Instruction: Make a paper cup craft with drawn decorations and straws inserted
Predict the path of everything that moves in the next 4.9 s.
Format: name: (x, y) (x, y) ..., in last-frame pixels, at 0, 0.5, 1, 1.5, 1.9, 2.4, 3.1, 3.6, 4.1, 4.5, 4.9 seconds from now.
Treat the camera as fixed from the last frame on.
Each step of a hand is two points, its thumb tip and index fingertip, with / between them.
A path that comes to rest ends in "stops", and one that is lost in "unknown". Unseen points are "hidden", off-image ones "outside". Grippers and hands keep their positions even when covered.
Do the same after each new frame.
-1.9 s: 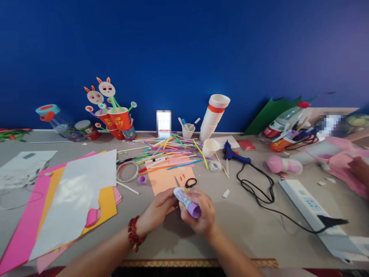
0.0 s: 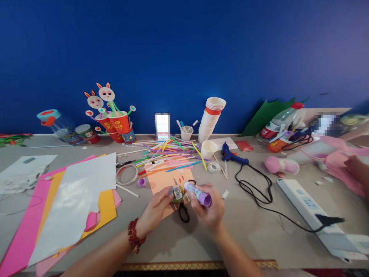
purple and white glue stick: (198, 194) (234, 177) (215, 178) stops
round paper rabbit face: (177, 193) (174, 190) (162, 178) (167, 184) (165, 202) (170, 190) (174, 196) (174, 199) (172, 190) (177, 194) (176, 195)
small orange and red paper ear: (182, 178) (182, 178) (182, 178) (182, 178) (182, 178) (182, 178) (183, 178) (183, 177) (182, 178) (177, 181) (174, 182)
left hand: (174, 193)/(182, 189) (172, 188)/(172, 189) (159, 178)/(159, 176) (164, 181)/(164, 173) (172, 199)/(180, 183) (161, 182)/(175, 182) (167, 194)/(170, 191) (169, 199)/(172, 198) (172, 188)/(169, 190) (176, 194)/(172, 194) (175, 195)/(171, 195)
right hand: (193, 193)/(196, 188) (233, 182)/(231, 181) (212, 180)/(213, 179) (214, 194)/(213, 190) (174, 194)/(171, 193) (179, 191)/(180, 195) (186, 179)/(181, 177) (186, 178)/(182, 175) (183, 175)/(185, 176) (177, 180)/(178, 180) (175, 183)/(176, 182)

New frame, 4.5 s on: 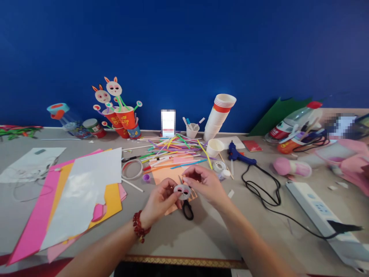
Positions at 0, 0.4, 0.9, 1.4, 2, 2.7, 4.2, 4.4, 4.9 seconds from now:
round paper rabbit face: (183, 192) (182, 193) (182, 193) (182, 194) (182, 196) (178, 192) (172, 190) (172, 188) (174, 191)
small orange and red paper ear: (183, 178) (181, 179) (181, 181) (180, 183) (178, 183) (179, 184) (171, 179) (171, 177) (172, 180)
left hand: (182, 191)/(177, 191) (181, 192)/(177, 192) (182, 192)/(177, 191) (182, 192)/(176, 191) (182, 192)/(176, 191) (179, 190)/(179, 190) (174, 183)/(169, 184) (173, 182)/(169, 184) (175, 184)/(171, 188)
right hand: (184, 177)/(184, 177) (182, 180)/(182, 179) (182, 181)/(181, 180) (181, 182)/(179, 182) (180, 187)/(176, 181) (181, 189)/(177, 174) (188, 178)/(185, 175) (187, 177)/(187, 175) (180, 180)/(181, 174)

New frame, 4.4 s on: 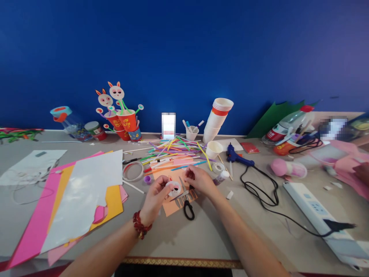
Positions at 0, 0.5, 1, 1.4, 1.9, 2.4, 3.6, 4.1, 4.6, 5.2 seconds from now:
round paper rabbit face: (174, 189) (176, 192) (177, 192) (177, 191) (175, 190) (175, 189) (175, 186) (175, 182) (180, 179) (185, 175)
small orange and red paper ear: (172, 178) (173, 181) (174, 182) (174, 181) (172, 179) (172, 180) (172, 178) (171, 174) (177, 170) (181, 166)
small orange and red paper ear: (186, 178) (181, 179) (181, 179) (181, 179) (179, 180) (179, 181) (179, 178) (178, 174) (184, 170) (189, 166)
left hand: (175, 183)/(171, 185) (176, 185)/(172, 189) (177, 186)/(171, 190) (177, 185)/(172, 190) (175, 184)/(170, 189) (175, 184)/(170, 188) (175, 183)/(174, 184) (173, 182)/(172, 181) (167, 177)/(166, 184) (170, 177)/(165, 184)
right hand: (187, 179)/(187, 176) (181, 181)/(182, 175) (181, 181)/(183, 175) (181, 180)/(183, 175) (176, 184)/(179, 183) (176, 183)/(179, 185) (178, 181)/(179, 178) (177, 184)/(181, 185) (183, 178)/(187, 180) (187, 175)/(191, 177)

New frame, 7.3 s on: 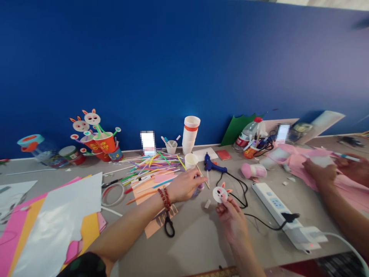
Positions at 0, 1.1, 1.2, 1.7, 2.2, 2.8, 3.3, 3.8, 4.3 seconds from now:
round paper rabbit face: (220, 195) (219, 185) (220, 185) (220, 191) (171, 199) (153, 204) (157, 200) stops
small orange and red paper ear: (223, 185) (222, 178) (224, 180) (226, 184) (170, 189) (151, 195) (157, 191) (156, 191) (154, 192)
small orange and red paper ear: (229, 191) (224, 183) (226, 184) (229, 189) (177, 191) (158, 194) (163, 191) (162, 192) (160, 192)
left hand: (198, 186)/(209, 183) (202, 187)/(207, 183) (201, 187)/(208, 182) (200, 191)/(204, 177) (163, 197)/(167, 198) (155, 204)/(154, 202) (148, 200)/(146, 204) (152, 202)/(152, 201) (152, 202)/(151, 204)
right hand: (223, 199)/(225, 200) (218, 187)/(218, 186) (220, 188)/(220, 187) (221, 196)/(222, 195) (175, 199)/(178, 204) (157, 203)/(162, 208) (161, 200)/(165, 205) (161, 200)/(165, 205) (158, 204)/(162, 201)

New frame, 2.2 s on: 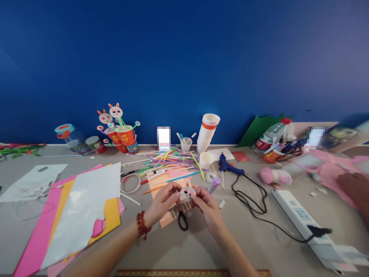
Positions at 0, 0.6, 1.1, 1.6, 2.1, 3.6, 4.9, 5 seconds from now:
round paper rabbit face: (187, 194) (170, 197) (174, 194) (174, 194) (172, 194) (170, 200) (172, 197) (172, 197)
small orange and red paper ear: (187, 185) (168, 188) (174, 185) (173, 185) (171, 186) (172, 190) (168, 187) (168, 187)
small orange and red paper ear: (194, 187) (175, 188) (180, 186) (179, 187) (176, 186) (164, 189) (175, 187) (175, 187)
left hand: (180, 191)/(183, 193) (172, 197)/(171, 195) (166, 193)/(163, 196) (169, 195)/(168, 194) (169, 194)/(167, 196) (164, 204)/(170, 190) (168, 193)/(165, 197) (168, 193)/(165, 197)
right hand: (192, 195)/(195, 200) (174, 196)/(178, 201) (179, 194)/(182, 200) (178, 194)/(181, 199) (175, 197)/(178, 195) (176, 208)/(174, 205) (179, 196)/(182, 201) (179, 196)/(182, 201)

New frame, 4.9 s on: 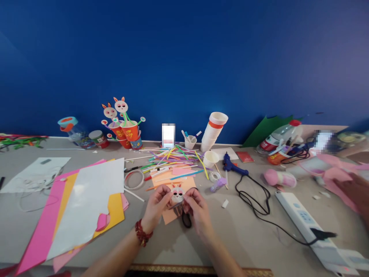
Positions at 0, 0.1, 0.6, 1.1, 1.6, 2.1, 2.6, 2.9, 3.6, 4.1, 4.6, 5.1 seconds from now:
right hand: (185, 195)/(187, 200) (184, 195)/(187, 200) (184, 193)/(186, 197) (182, 192)/(184, 194) stops

